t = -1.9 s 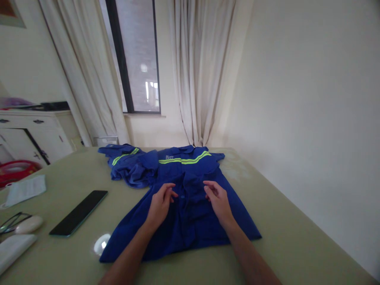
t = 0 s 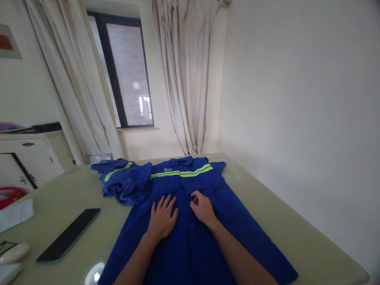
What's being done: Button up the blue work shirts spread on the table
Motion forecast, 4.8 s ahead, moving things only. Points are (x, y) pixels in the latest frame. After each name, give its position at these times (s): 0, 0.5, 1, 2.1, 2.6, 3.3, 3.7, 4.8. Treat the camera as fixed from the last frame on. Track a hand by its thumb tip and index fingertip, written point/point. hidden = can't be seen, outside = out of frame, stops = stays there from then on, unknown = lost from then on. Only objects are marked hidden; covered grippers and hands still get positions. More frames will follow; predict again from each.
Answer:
blue work shirt with reflective stripe: (186, 212) (190, 210) (189, 210) (190, 209) (189, 205) (189, 206) stops
left hand: (177, 209)/(177, 197) (188, 212)/(193, 202) (193, 207)/(192, 197) (189, 203)/(191, 202) (188, 201)/(191, 201) (188, 201)/(192, 203) (188, 201)/(191, 202) (189, 203)/(193, 199)

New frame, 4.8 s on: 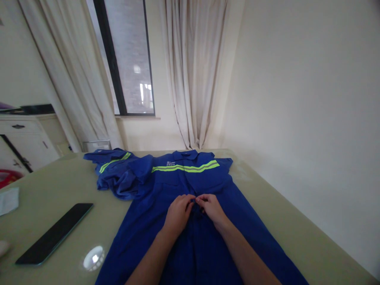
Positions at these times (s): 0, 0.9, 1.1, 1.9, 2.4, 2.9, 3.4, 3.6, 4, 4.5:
blue work shirt with reflective stripe: (192, 208) (189, 220) (190, 217) stops
left hand: (191, 202)/(196, 198) (188, 226)/(189, 214) (188, 202)/(188, 206) (189, 198)/(193, 201) (187, 199)/(191, 199) (187, 198)/(187, 197) (186, 199)/(188, 199) (186, 199)/(189, 199) (188, 196)/(188, 196) (188, 197)/(188, 195)

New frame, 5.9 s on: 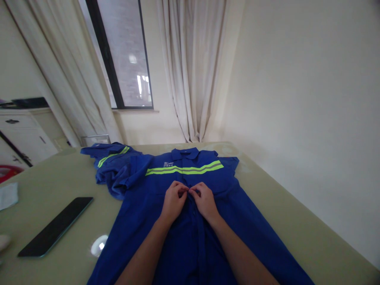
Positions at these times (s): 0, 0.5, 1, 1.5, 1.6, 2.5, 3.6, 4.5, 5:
left hand: (185, 191)/(190, 190) (186, 189)/(187, 187) (185, 190)/(189, 189) (186, 193)/(190, 193) (185, 193)/(189, 193) (187, 195)/(188, 195) (189, 209)/(190, 195) (183, 191)/(188, 188) (183, 191)/(188, 188)

